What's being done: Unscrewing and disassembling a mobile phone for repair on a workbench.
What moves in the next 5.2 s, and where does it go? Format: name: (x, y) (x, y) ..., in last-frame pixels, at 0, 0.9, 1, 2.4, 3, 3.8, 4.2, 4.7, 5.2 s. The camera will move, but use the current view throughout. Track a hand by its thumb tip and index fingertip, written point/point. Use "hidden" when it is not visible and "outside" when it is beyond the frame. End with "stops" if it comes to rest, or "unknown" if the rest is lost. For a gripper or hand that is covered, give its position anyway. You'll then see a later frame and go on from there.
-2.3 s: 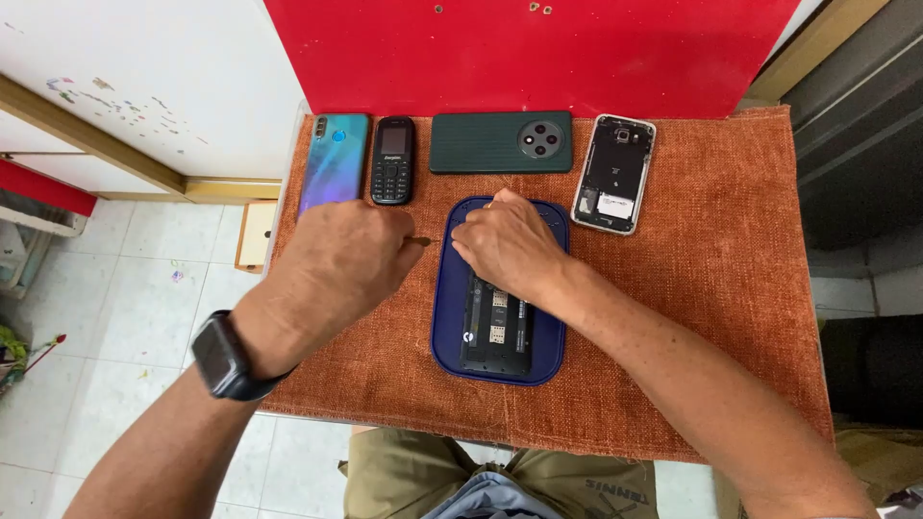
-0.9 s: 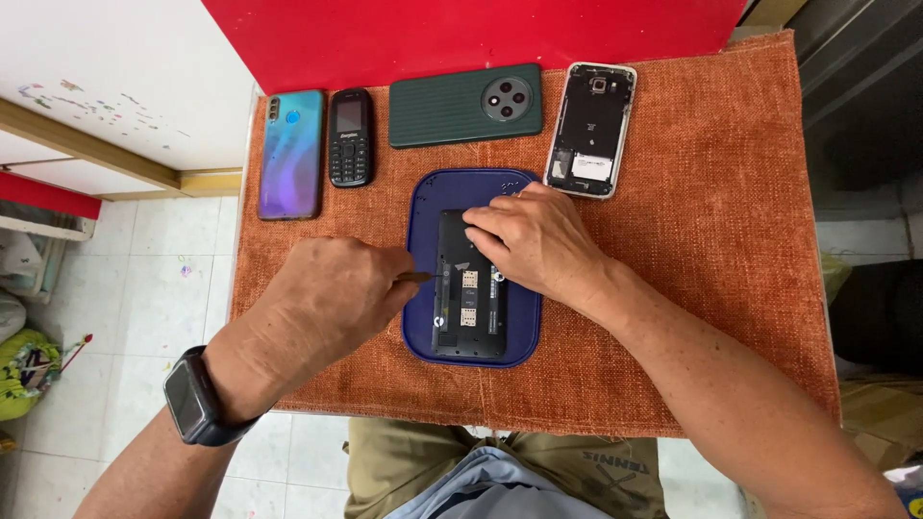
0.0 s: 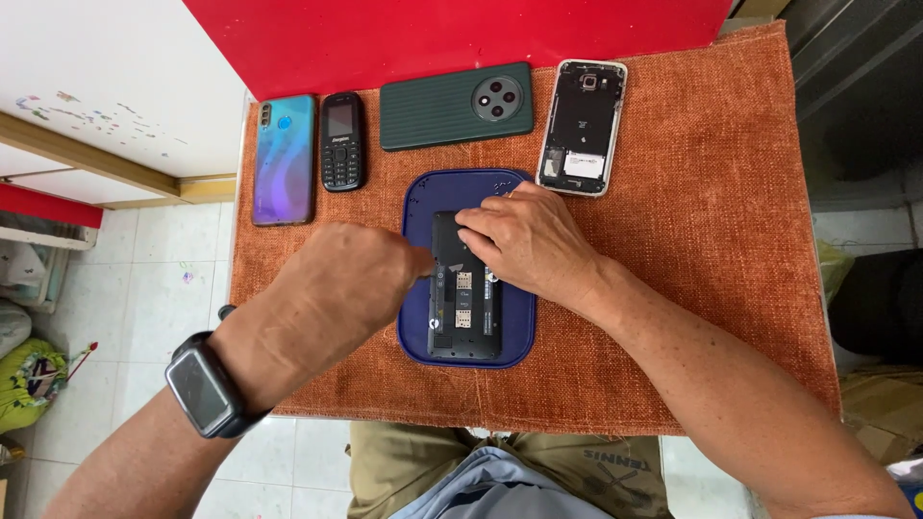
small dark precision screwdriver: (428, 272) hidden hidden (441, 270) (419, 271) (423, 265) (413, 269) (406, 260) (425, 270)
left hand: (403, 267)/(397, 287) (410, 273)/(410, 290) (388, 273)/(399, 279) (444, 266)/(442, 266) (417, 272)/(421, 230) (414, 277)/(433, 240) (415, 276)/(421, 234) (425, 260)/(412, 207) (417, 278)/(442, 235)

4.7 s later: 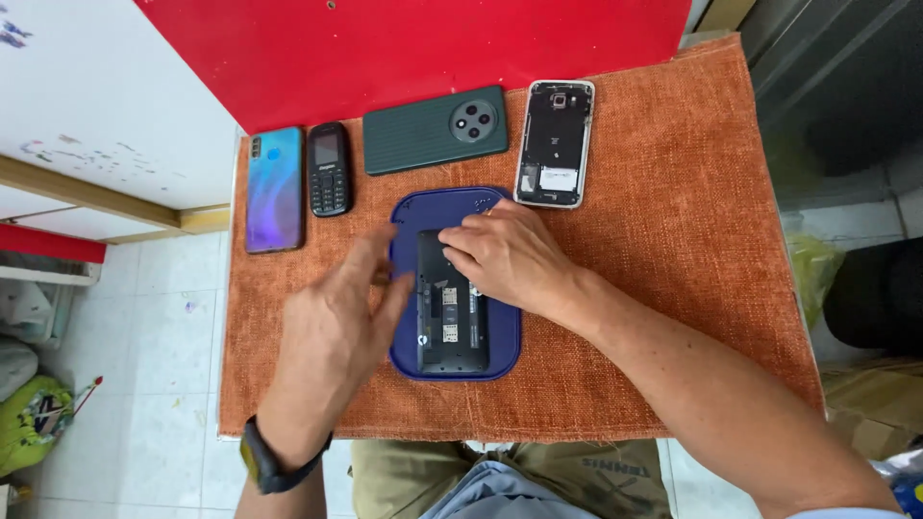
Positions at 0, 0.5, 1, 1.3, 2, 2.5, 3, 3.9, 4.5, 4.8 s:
small dark precision screwdriver: (389, 281) (408, 290) (395, 285) (397, 287) (407, 291) (417, 292) (403, 292) (402, 293) (404, 295) (395, 293)
left hand: (408, 280)/(393, 230) (402, 298)/(423, 256) (423, 277)/(396, 247) (426, 279)/(408, 245) (400, 282)/(413, 252) (418, 290)/(427, 248) (407, 303)/(420, 240) (408, 280)/(363, 296) (402, 295)/(403, 292) (402, 303)/(393, 276)

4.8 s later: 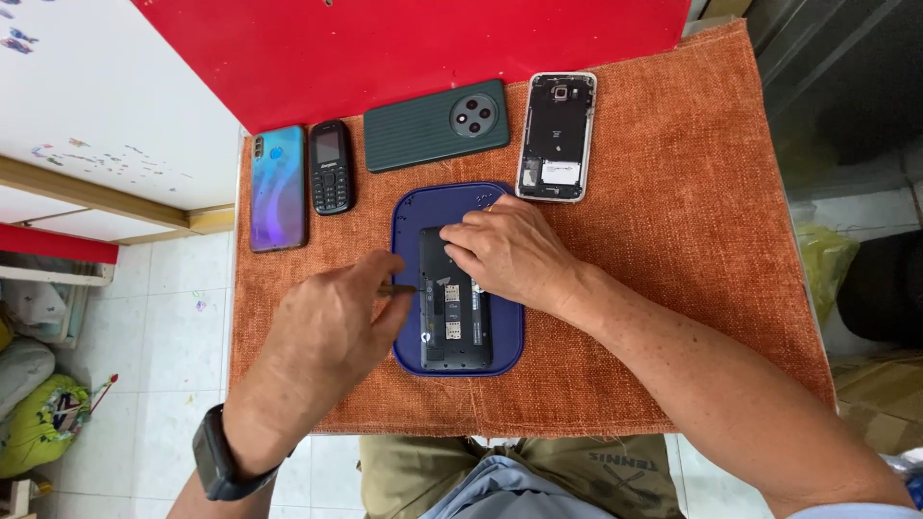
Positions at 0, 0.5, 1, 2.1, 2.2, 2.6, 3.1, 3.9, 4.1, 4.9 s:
left hand: (404, 299)/(395, 272) (402, 277)/(384, 292) (416, 270)/(401, 254) (415, 274)/(391, 278) (414, 268)/(368, 289) (410, 267)/(375, 288) (405, 283)/(412, 280) (383, 302)/(435, 272) (418, 295)/(422, 252) (404, 301)/(409, 255)
right hand: (448, 246)/(443, 232) (449, 245)/(443, 231) (449, 247)/(442, 233) (448, 243)/(443, 234) (449, 244)/(444, 236) (450, 245)/(444, 232) (447, 244)/(447, 243) (448, 246)/(442, 232) (450, 247)/(443, 230) (444, 240)/(460, 254)

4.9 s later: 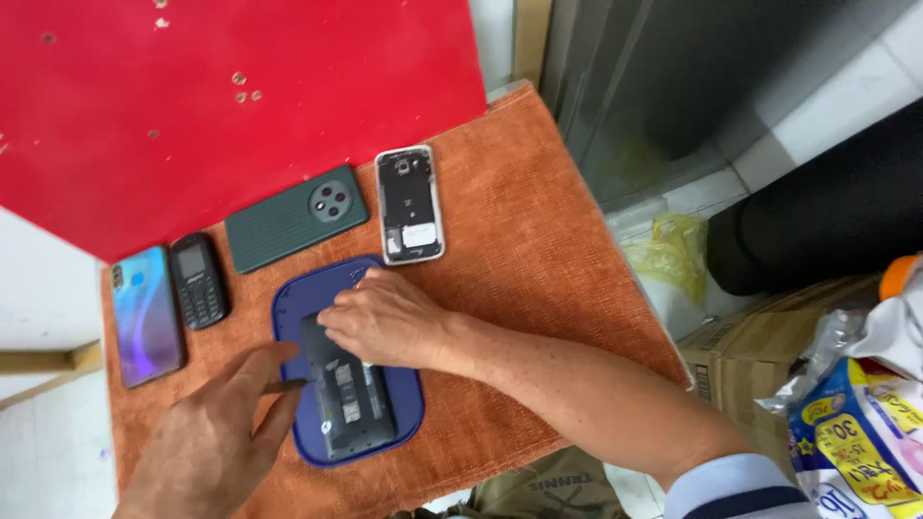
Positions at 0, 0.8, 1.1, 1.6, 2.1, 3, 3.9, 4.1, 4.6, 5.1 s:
left hand: (295, 398)/(293, 349) (288, 385)/(273, 395) (277, 379)/(277, 390) (281, 389)/(296, 383) (276, 378)/(276, 392) (271, 372)/(281, 364) (289, 386)/(303, 355) (287, 369)/(290, 333) (284, 382)/(298, 359) (296, 368)/(285, 351)
right hand: (328, 324)/(348, 333) (335, 327)/(329, 318) (331, 329)/(335, 326) stops

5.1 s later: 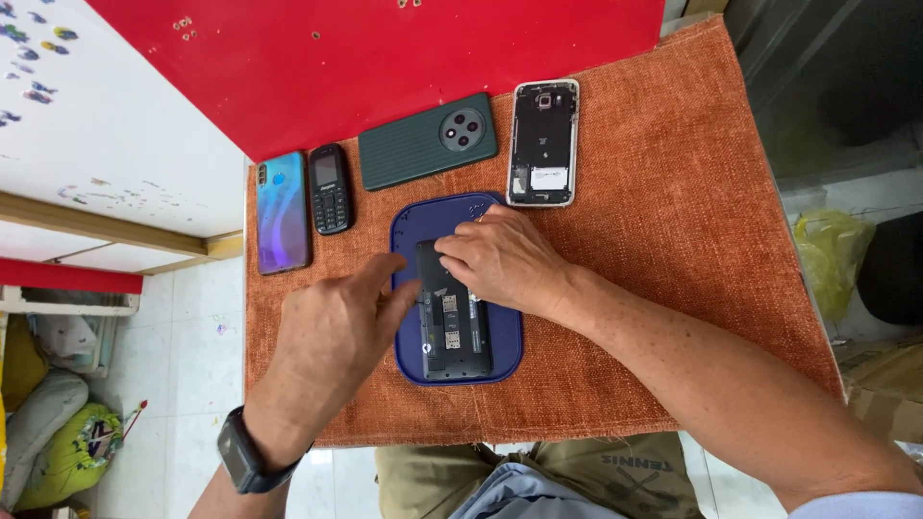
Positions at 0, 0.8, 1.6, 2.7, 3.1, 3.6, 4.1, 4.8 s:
small dark precision screwdriver: (411, 300) (401, 297) (392, 297) (399, 292) (393, 290) (395, 296) (394, 298) (387, 296)
left hand: (411, 287)/(400, 269) (405, 297)/(404, 260) (409, 302)/(406, 258) (421, 292)/(423, 258) (413, 278)/(395, 253) (404, 304)/(408, 256) (402, 307)/(411, 258) (407, 294)/(404, 253)
right hand: (440, 257)/(448, 260) (443, 259)/(436, 244) (444, 253)/(442, 253) (445, 253)/(439, 249) stops

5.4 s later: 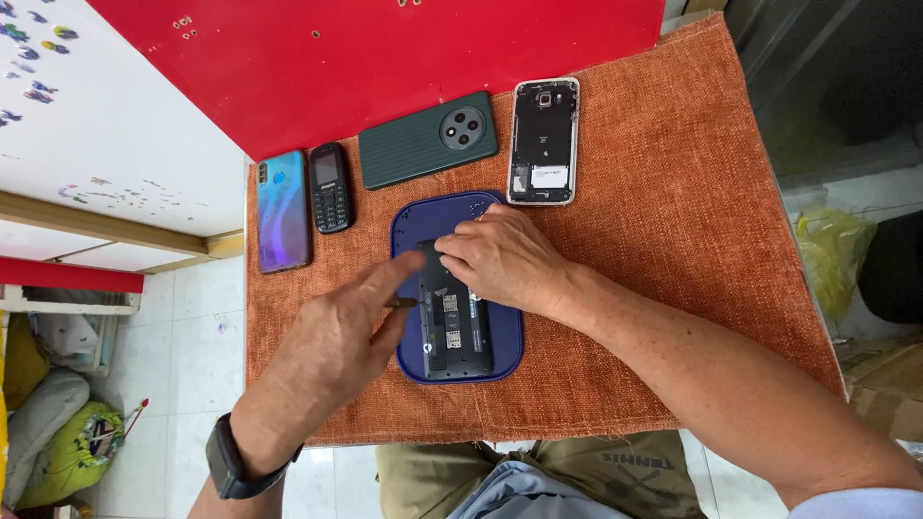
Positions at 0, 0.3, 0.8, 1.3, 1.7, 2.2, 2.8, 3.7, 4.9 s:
left hand: (399, 312)/(422, 256) (402, 285)/(398, 288) (399, 302)/(406, 284) (402, 300)/(412, 275) (398, 307)/(414, 276) (398, 296)/(408, 259) (414, 295)/(409, 269) (409, 291)/(393, 285) (417, 298)/(401, 258)
right hand: (443, 252)/(449, 259) (443, 257)/(447, 258) (445, 257)/(437, 244) stops

